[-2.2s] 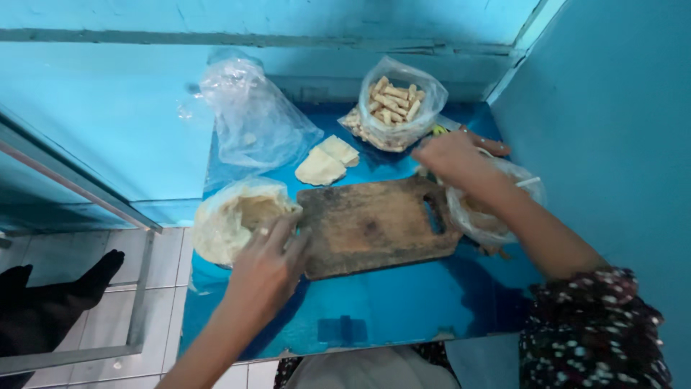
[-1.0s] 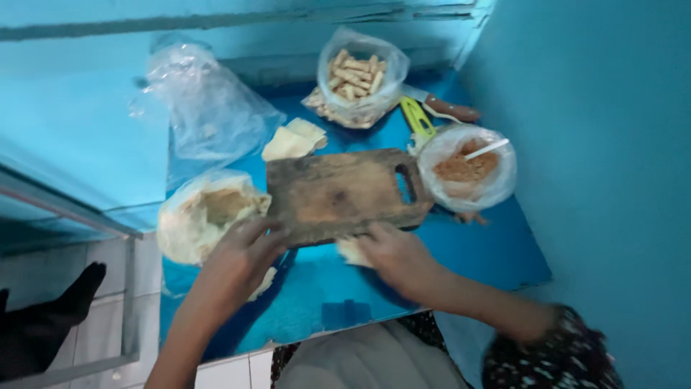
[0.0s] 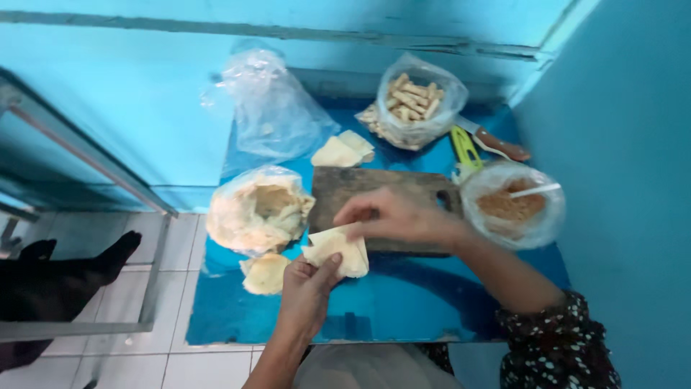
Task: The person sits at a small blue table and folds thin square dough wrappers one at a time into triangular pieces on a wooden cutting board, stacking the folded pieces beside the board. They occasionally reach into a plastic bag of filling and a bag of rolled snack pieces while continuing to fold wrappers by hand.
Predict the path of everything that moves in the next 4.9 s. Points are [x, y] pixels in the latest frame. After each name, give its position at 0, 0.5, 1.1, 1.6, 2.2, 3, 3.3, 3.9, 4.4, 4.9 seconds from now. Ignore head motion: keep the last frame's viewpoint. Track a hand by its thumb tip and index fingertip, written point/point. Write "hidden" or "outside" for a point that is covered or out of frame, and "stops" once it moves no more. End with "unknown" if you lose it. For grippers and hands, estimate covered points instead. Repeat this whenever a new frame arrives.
small stack of dough wrappers: [338, 251] [339, 241] [350, 243] [282, 267] [278, 278] stops
thin dough wrapper: hidden hidden [375, 223] [384, 223] [343, 254] [349, 243] [354, 255] [362, 241] [342, 215] [354, 218]
thin dough wrapper: hidden hidden [376, 228] [385, 226] [345, 258] [351, 246] [359, 260] [359, 262] [286, 262] [334, 249]
left hand: [338, 256]/[340, 241] [305, 248]/[338, 235] [327, 259]/[342, 242] [308, 274]/[293, 250] [307, 249]/[342, 224] [360, 262]/[351, 252] [350, 260]/[351, 259] [339, 265]/[347, 266] [263, 281]/[265, 275] [308, 260]/[307, 256]
right hand: [354, 237]/[346, 225] [374, 205]/[368, 174] [386, 223]/[378, 210] [400, 208]/[391, 199] [362, 272]/[359, 249] [370, 256]/[367, 225] [378, 241]/[374, 209] [377, 241]/[374, 214] [363, 224]/[359, 208] [366, 244]/[353, 217]

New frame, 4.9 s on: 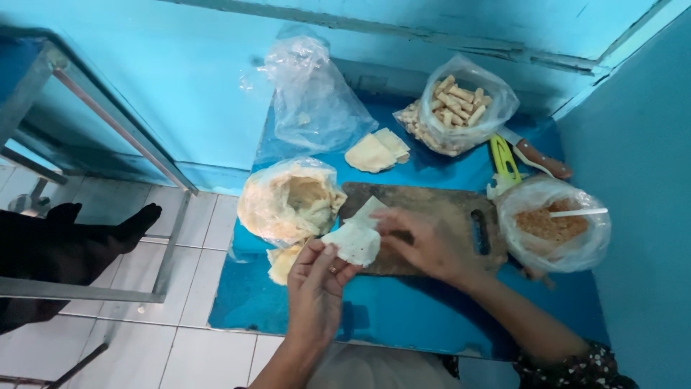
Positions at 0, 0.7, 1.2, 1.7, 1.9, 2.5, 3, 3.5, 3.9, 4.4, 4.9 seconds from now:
thin dough wrapper: [354, 242] [360, 241] [381, 232] [383, 232] [380, 234] [384, 232] [386, 230] [387, 228] [389, 227] [387, 227] [382, 228]
left hand: [327, 249]/[327, 246] [327, 244]/[335, 247] [364, 244]/[356, 238] [371, 258]/[372, 232] [380, 258]/[375, 232] [382, 258]/[381, 233] [377, 253]/[376, 222] [377, 253]/[378, 220] [378, 250]/[378, 219] [375, 251]/[375, 219] [375, 251]/[370, 223]
right hand: [386, 240]/[376, 212] [395, 222]/[390, 199] [395, 232]/[390, 211] [391, 238]/[392, 211] [402, 220]/[396, 198] [325, 198]/[327, 194] [407, 200]/[382, 201] [405, 215]/[388, 195] [401, 200]/[377, 173] [343, 166]/[330, 178] [394, 243]/[385, 211]

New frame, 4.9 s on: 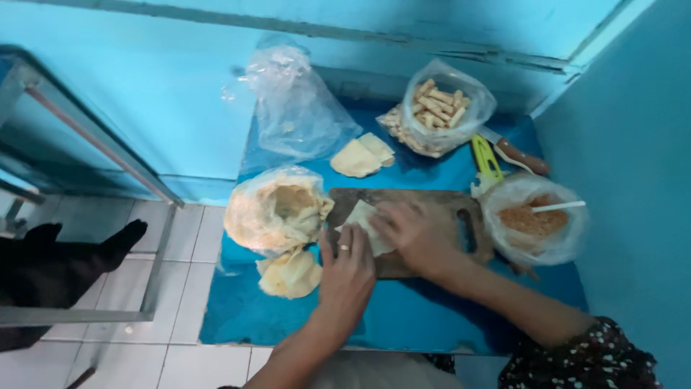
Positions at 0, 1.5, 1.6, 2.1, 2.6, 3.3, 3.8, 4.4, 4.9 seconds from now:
thin dough wrapper: [370, 237] [370, 263] [370, 263] [370, 263] [370, 263] [370, 263] [370, 263] [381, 265] [384, 265]
left hand: [364, 260]/[358, 232] [349, 267]/[339, 256] [347, 266]/[339, 257] [343, 272]/[341, 266] [347, 281]/[349, 269] [356, 279]/[355, 271] [354, 280]/[354, 269] [369, 285]/[375, 269] [372, 286]/[382, 268]
right hand: [382, 251]/[372, 219] [384, 263]/[389, 227] [367, 266]/[367, 236] [397, 268]/[379, 251] [548, 235]/[572, 207] [483, 243]/[504, 204] [379, 278]/[376, 268] [404, 272]/[406, 249] [407, 266]/[411, 237]

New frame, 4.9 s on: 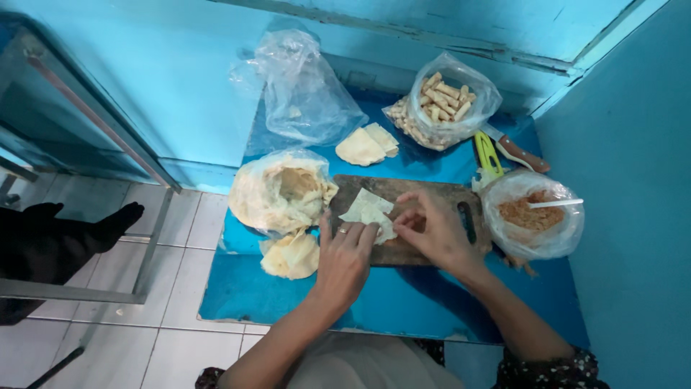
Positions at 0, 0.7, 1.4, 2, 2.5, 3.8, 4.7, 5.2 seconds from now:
thin dough wrapper: [377, 227] [376, 226] [373, 225] [370, 224] [370, 222] [368, 218] [366, 220] [361, 220]
left hand: [364, 244]/[374, 227] [366, 247]/[373, 234] [362, 238]/[365, 228] [359, 234]/[355, 229] [360, 224]/[359, 216] [352, 222]/[355, 211] [357, 243]/[365, 222] [355, 241]/[355, 233]
right hand: [398, 229]/[403, 201] [394, 228]/[397, 199] [382, 235]/[387, 208] [380, 236]/[381, 220] [374, 221]/[379, 208] [375, 216]/[380, 200] [375, 216]/[380, 203] [368, 216]/[374, 203]

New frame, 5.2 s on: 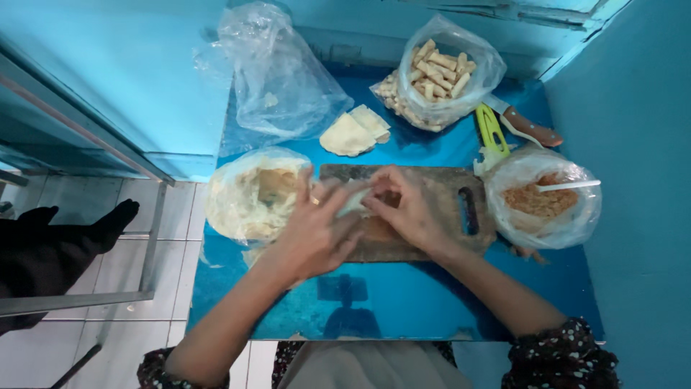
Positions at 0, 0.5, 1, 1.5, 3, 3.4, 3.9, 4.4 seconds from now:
thin dough wrapper: [358, 205] [361, 203] [361, 191] [363, 177] hidden hidden hidden hidden
left hand: [353, 231]/[352, 222] [351, 205]/[346, 203] [353, 212]/[353, 173] [347, 196]/[350, 182] [491, 367]/[488, 348] [511, 295]/[516, 286] [491, 276]/[483, 286] [493, 345]/[503, 329]
right hand: [365, 201]/[371, 185] [367, 205]/[372, 182] [364, 185]/[364, 163] [371, 182]/[376, 152] [435, 29]/outside [416, 46]/outside outside outside

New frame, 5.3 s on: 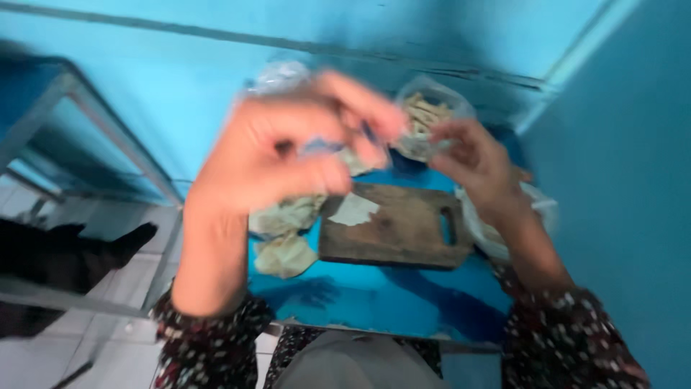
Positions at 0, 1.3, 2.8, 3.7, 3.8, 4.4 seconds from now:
left hand: [345, 181]/[347, 166] [281, 253]/[276, 241] [342, 245]/[335, 235] [349, 242]/[344, 233] [351, 243]/[346, 234] [349, 246]/[342, 240]
right hand: [438, 160]/[438, 133] [378, 199]/[371, 180] [508, 241]/[515, 222] [360, 241]/[362, 219] [365, 242]/[364, 229] [440, 223]/[446, 195]

